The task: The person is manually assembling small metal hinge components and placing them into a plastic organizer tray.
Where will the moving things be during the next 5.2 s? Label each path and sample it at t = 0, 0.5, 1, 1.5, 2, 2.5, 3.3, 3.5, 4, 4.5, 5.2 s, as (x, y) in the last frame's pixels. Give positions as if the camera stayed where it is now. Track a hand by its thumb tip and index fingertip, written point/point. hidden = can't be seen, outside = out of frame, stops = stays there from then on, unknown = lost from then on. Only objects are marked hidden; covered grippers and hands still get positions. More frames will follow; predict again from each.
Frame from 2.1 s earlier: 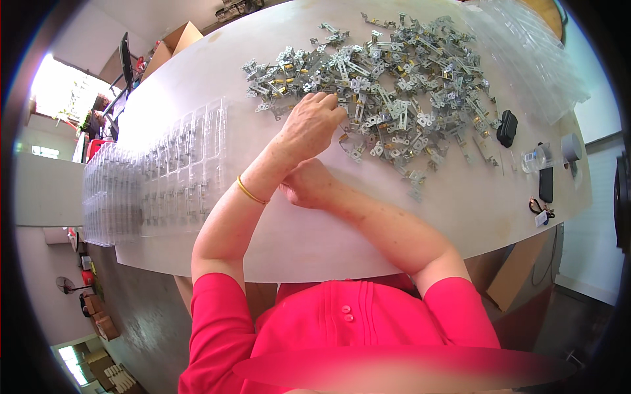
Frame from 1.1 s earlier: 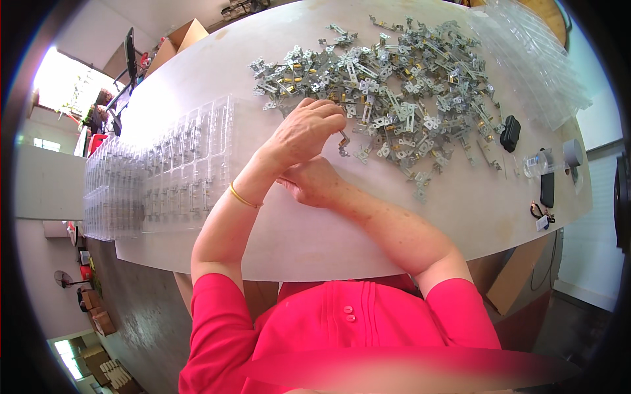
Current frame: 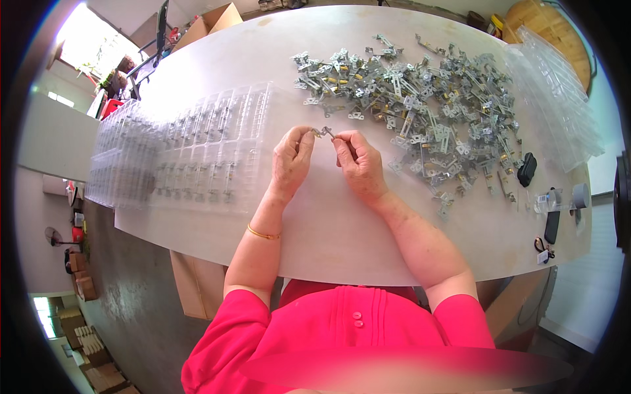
small metal hinge with brass barrel: (321, 133) (322, 138) (327, 143) (317, 131) (322, 140) (325, 144) (327, 142) (325, 143) (323, 132) (308, 141) (319, 143)
left hand: (310, 135)/(312, 134) (314, 138)/(315, 135) (326, 147)/(327, 142) (308, 134)/(313, 134) (315, 139)/(317, 137) (319, 144)/(322, 143) (318, 140)/(322, 145) (307, 133)/(323, 143) (311, 137)/(322, 121) (306, 137)/(316, 134) (312, 144)/(317, 134)
right hand: (335, 143)/(337, 142) (335, 144)/(337, 140) (337, 142)/(339, 140) (336, 144)/(339, 146) (338, 144)/(339, 145) (342, 143)/(332, 142) (337, 147)/(336, 143) (338, 146)/(338, 142) (351, 133)/(345, 133) (327, 149)/(325, 148) (326, 152)/(329, 142)

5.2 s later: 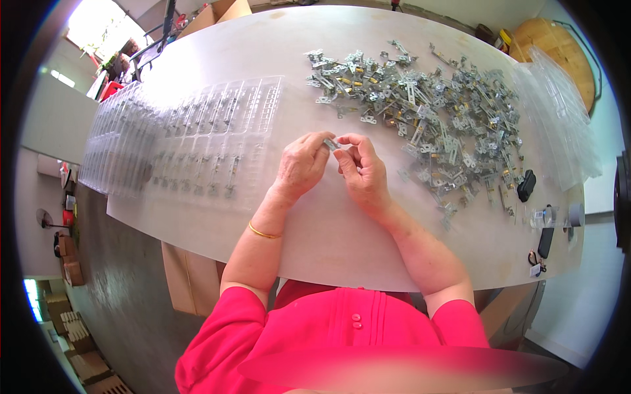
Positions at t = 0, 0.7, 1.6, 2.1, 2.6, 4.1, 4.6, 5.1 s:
small metal hinge with brass barrel: (329, 144) (329, 139) (332, 146) (338, 155) (329, 152) (336, 129) stops
thin metal rod tool: (337, 147) (356, 132) (341, 141) (337, 143) (341, 140) (337, 144) (339, 140) (337, 148)
left hand: (322, 143)/(329, 135) (328, 141)/(339, 137) (328, 145)/(334, 143) (332, 153)/(335, 151) (328, 150)/(328, 147) (334, 148)/(330, 126) stops
right hand: (337, 153)/(341, 144) (354, 142)/(354, 141) (345, 148)/(347, 147) (346, 148)/(341, 146) (343, 146)/(341, 144) (346, 149)/(345, 143) (346, 149)/(347, 146) (343, 151)/(345, 149)

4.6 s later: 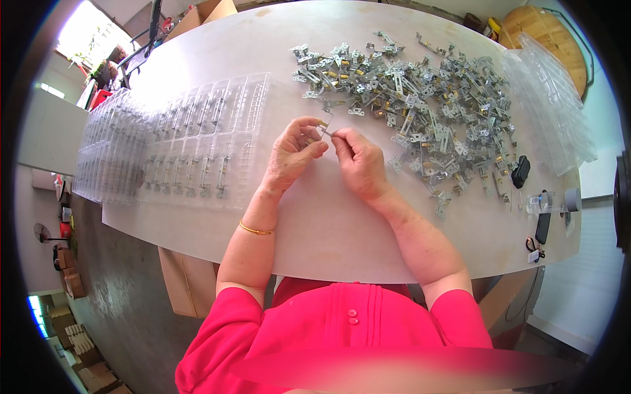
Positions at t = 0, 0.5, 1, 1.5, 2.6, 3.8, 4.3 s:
small metal hinge with brass barrel: (324, 126) (326, 125) (335, 131) (339, 138) (285, 105) (240, 100) (235, 108)
thin metal rod tool: (327, 133) (325, 142) (346, 123) (352, 119) (348, 120) (331, 134) (331, 131)
left hand: (325, 145)/(321, 123) (325, 144)/(320, 124) (326, 142)/(332, 134) (335, 147)/(336, 142) (285, 118)/(281, 114) (235, 105)/(232, 103) (219, 114)/(212, 105)
right hand: (335, 142)/(335, 139) (332, 144)/(333, 142) (347, 130)/(343, 125) (355, 127)/(349, 124) (351, 128)/(346, 124) (336, 140)/(334, 136) (335, 138)/(332, 135)

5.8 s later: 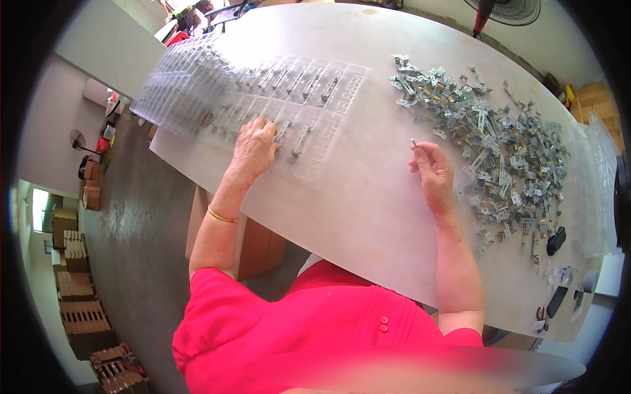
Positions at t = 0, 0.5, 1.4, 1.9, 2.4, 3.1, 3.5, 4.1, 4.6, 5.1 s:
small metal hinge with brass barrel: hidden hidden hidden hidden hidden hidden hidden (477, 215) (478, 204) (418, 159)
thin metal rod tool: hidden (406, 141) (409, 136) (409, 141) (407, 146) (398, 141) (396, 142) (395, 143) (397, 143) (426, 138)
left hand: (275, 145)/(274, 133) (367, 168)/(365, 160) (400, 168)/(394, 166) (404, 169)/(399, 167) (403, 172)/(399, 170) (447, 201)/(448, 200) (470, 218)/(474, 212) (469, 207)/(472, 204) (466, 199)/(474, 194) (401, 176)/(409, 172)

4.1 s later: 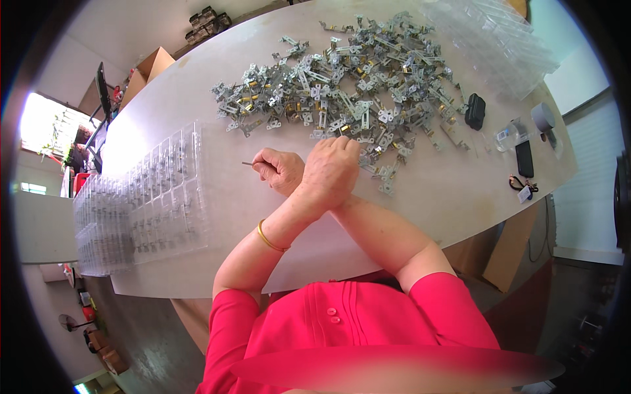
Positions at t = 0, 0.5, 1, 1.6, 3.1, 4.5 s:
small metal hinge with brass barrel: (363, 161) (344, 156) (262, 167) (282, 167) (240, 169) (241, 163)
thin metal rod tool: (248, 164) (248, 163) (266, 139) (273, 136) (251, 157) (254, 156)
left hand: (350, 160)/(350, 155) (330, 161)/(331, 152) (262, 190)/(262, 183) (266, 182)/(264, 175) (246, 168)/(241, 169) (242, 168)/(245, 171)
right hand: (256, 165)/(258, 166) (255, 167)/(256, 167) (272, 144)/(267, 143) (276, 144)/(270, 143) (259, 162)/(259, 159) (259, 160)/(261, 161)

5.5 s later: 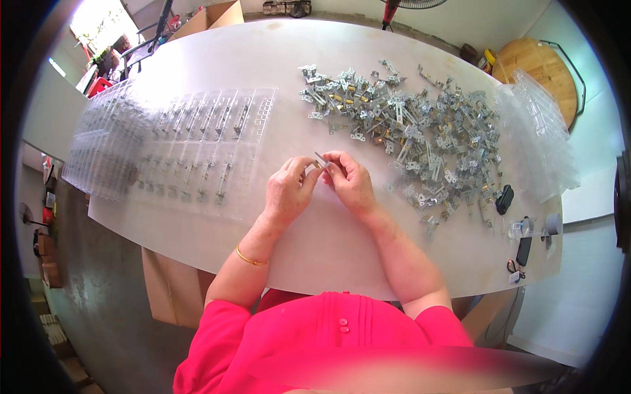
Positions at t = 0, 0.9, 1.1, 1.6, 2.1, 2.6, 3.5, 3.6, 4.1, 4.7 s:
small metal hinge with brass barrel: (319, 165) (324, 166) (323, 164) (353, 137) (330, 172) (343, 169) (344, 179) (351, 184) (342, 169) (351, 178)
thin metal rod tool: (320, 158) (342, 149) (345, 151) (351, 158) (358, 165) (353, 171) (352, 173) (361, 171) (353, 170) (349, 170)
left hand: (316, 170)/(311, 161) (323, 171)/(320, 172) (323, 166)/(321, 175) (330, 146)/(342, 129) (324, 157)/(339, 166) (335, 165)/(342, 176) (344, 183)/(341, 180) (346, 185)/(343, 182) (330, 162)/(340, 178) (339, 172)/(343, 181)
right hand: (329, 165)/(325, 159) (345, 149)/(340, 151) (333, 160)/(334, 160) (385, 129)/(377, 129) (361, 172)/(358, 172) (356, 179)/(354, 176) (355, 181)/(356, 176) (358, 179)/(361, 174) (355, 178)/(357, 179) (358, 179)/(354, 173)

